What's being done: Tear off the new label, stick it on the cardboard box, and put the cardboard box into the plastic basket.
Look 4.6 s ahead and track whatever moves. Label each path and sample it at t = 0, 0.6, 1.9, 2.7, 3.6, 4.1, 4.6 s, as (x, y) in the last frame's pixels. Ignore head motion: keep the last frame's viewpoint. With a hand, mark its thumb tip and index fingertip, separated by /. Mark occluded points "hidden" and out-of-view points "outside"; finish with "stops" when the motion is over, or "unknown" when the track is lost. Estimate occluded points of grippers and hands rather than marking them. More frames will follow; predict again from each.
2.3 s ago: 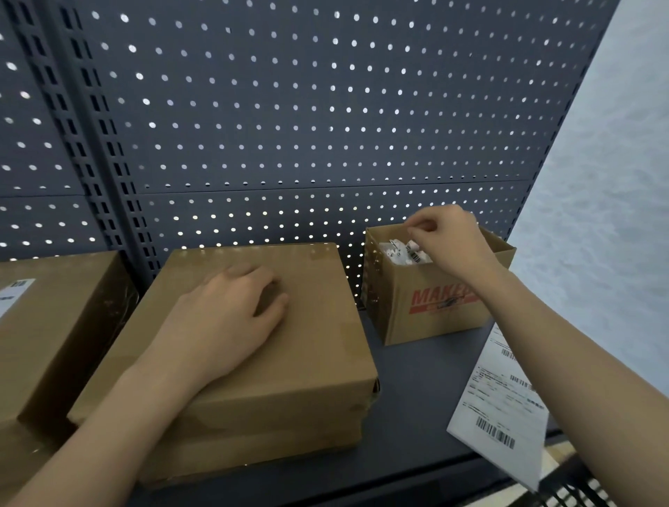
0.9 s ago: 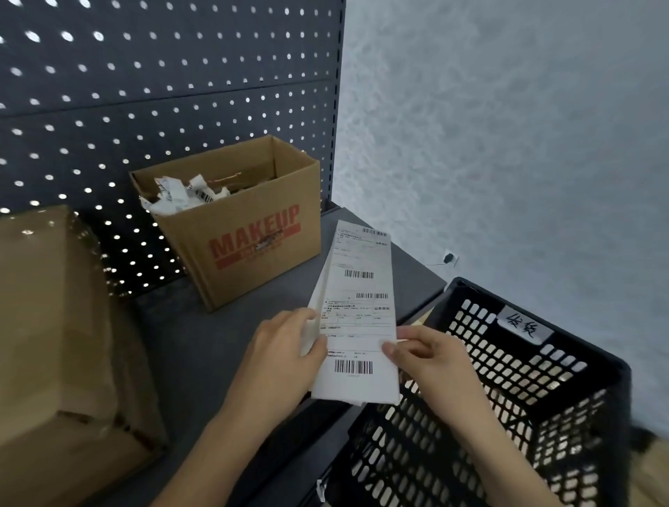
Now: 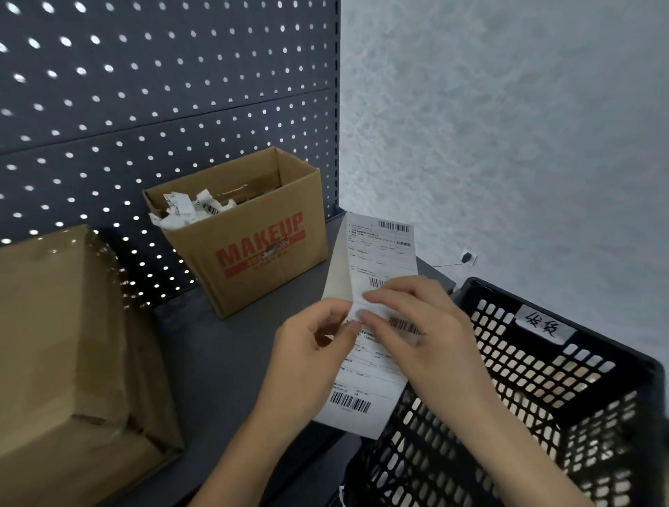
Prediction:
white shipping label: (368, 374) (393, 412) (403, 423) (369, 381) (361, 368) (348, 370) (371, 342)
long label backing strip: (372, 322) (381, 348) (389, 349) (376, 329) (368, 318) (357, 317) (358, 300)
left hand: (358, 321)/(372, 317) (355, 305)/(375, 337) (370, 317)/(389, 330) (354, 315)/(369, 337) (342, 330)/(364, 325) (331, 325)/(339, 320) (337, 353)/(339, 343)
right hand: (366, 311)/(365, 293) (366, 333)/(363, 316) (380, 339)/(375, 330) (380, 337)/(381, 336) (383, 313)/(372, 311) (396, 320)/(377, 323) (424, 284)/(409, 283)

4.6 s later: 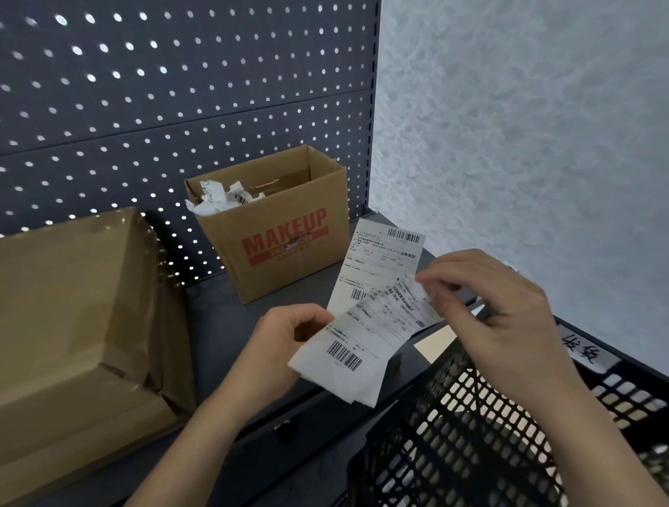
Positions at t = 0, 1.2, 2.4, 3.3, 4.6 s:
white shipping label: (368, 335) (434, 291) (382, 318) (56, 245) outside
long label backing strip: (371, 298) (348, 319) (360, 296) stops
left hand: (343, 346)/(346, 336) (315, 347)/(323, 336) (345, 310)/(346, 303) outside outside
right hand: (431, 284)/(414, 281) (488, 244)/(481, 242) (400, 254)/(389, 247) (165, 112)/(142, 80) outside

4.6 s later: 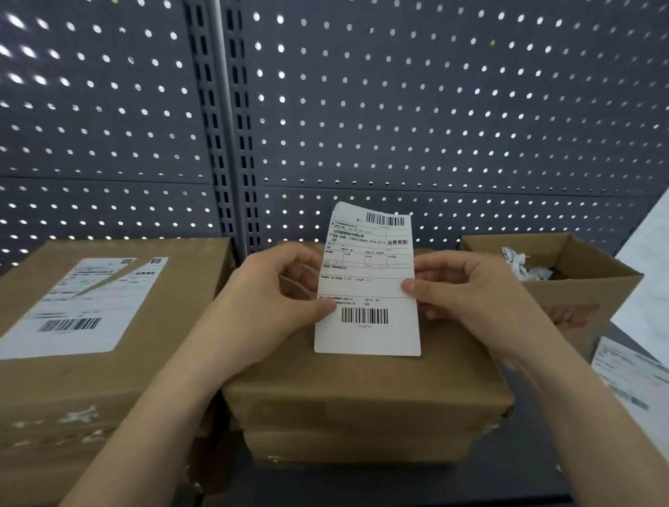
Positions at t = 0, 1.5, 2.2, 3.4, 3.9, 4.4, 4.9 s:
white shipping label: (368, 280) (361, 287) (356, 298) (365, 298) (366, 295) stops
left hand: (336, 305)/(332, 273) (338, 318)/(332, 270) (355, 331)/(327, 246) (355, 291)/(330, 248) (365, 294)/(319, 249) (347, 256)/(306, 242) (307, 236)/(301, 241)
right hand: (404, 287)/(401, 271) (394, 320)/(388, 271) (380, 325)/(424, 224) (376, 299)/(425, 240) (369, 286)/(411, 230) (370, 259)/(412, 229) (388, 238)/(409, 235)

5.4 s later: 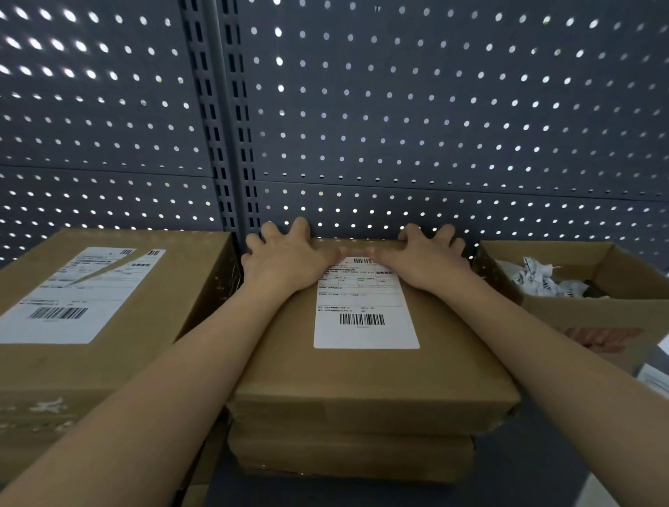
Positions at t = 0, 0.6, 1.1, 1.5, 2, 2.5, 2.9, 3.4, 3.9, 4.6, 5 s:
white shipping label: (363, 301) (363, 301) (363, 301) (363, 301) (363, 301) (363, 301) (363, 301) (363, 301) (363, 301) (407, 341) outside
flat brown cardboard box: (368, 329) (368, 329) (368, 329) (368, 329) (368, 329) (368, 329) (368, 329) (368, 329) (361, 328) (393, 353) outside
left hand: (352, 247)/(308, 242) (320, 242)/(321, 232) (353, 280)/(338, 249) (355, 281)/(336, 251) (375, 333)/(342, 258) (365, 326)/(346, 261) (359, 338)/(357, 270) (362, 347)/(362, 276) (324, 325)/(281, 268) (338, 416)/(302, 297) outside/(458, 426)
right hand: (365, 248)/(401, 237) (386, 240)/(398, 228) (359, 290)/(359, 252) (361, 293)/(370, 253) (367, 327)/(359, 265) (371, 330)/(366, 263) (370, 334)/(362, 281) (377, 335)/(357, 288) (437, 325)/(459, 324) (504, 407)/(533, 342) outside

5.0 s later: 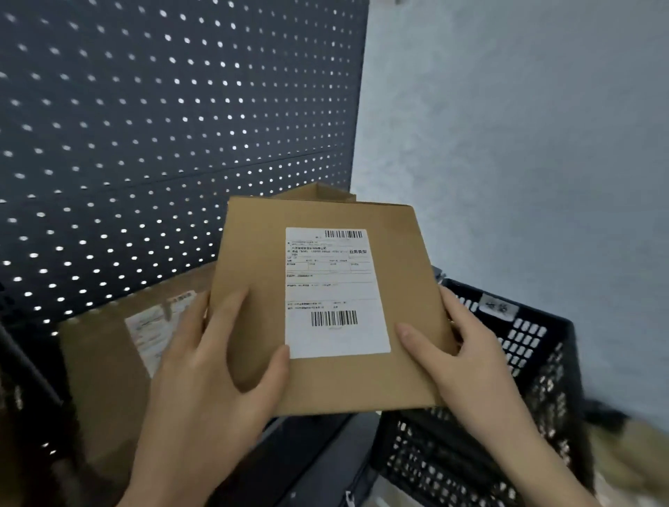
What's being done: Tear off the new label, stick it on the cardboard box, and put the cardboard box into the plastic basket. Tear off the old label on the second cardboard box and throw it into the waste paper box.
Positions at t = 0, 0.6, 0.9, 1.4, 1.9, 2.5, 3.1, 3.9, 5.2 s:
white shipping label: (333, 291) (581, 332) (545, 339) (499, 342) (482, 362) (476, 390) (473, 401) (526, 352) hidden
flat brown cardboard box: (326, 303) (571, 339) (541, 347) (497, 348) (481, 367) (474, 393) (472, 403) (525, 355) hidden
left hand: (288, 355)/(255, 287) (537, 352)/(514, 306) (510, 354)/(494, 319) (473, 349)/(460, 325) (462, 366)/(449, 344) (456, 393)/(446, 368) (454, 405)/(443, 379) (490, 314)/(490, 307) (206, 356)/(171, 338)
right hand: (400, 327)/(413, 285) (632, 383)/(658, 353) (592, 377)/(609, 361) (529, 370)/(546, 361) (507, 383)/(523, 380) (498, 411)/(525, 415) (500, 420)/(520, 418) (504, 299)/(494, 280) (225, 312)/(217, 303)

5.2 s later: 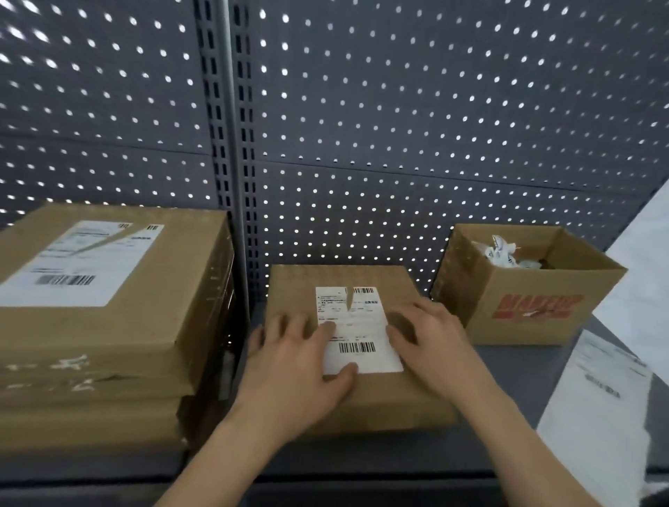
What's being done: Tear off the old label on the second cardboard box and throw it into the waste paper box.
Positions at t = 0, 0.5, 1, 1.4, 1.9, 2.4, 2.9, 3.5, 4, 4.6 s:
left hand: (355, 366)/(334, 322) (342, 297)/(326, 279) (343, 292)/(327, 278) (341, 291)/(326, 278) stops
right hand: (389, 326)/(385, 312) (366, 290)/(352, 282) (365, 296)/(355, 291) (357, 294)/(357, 297) (360, 288)/(354, 288) (380, 286)/(365, 274) (374, 285)/(361, 283) (375, 284)/(365, 277) (381, 285)/(369, 284) (383, 289)/(370, 288)

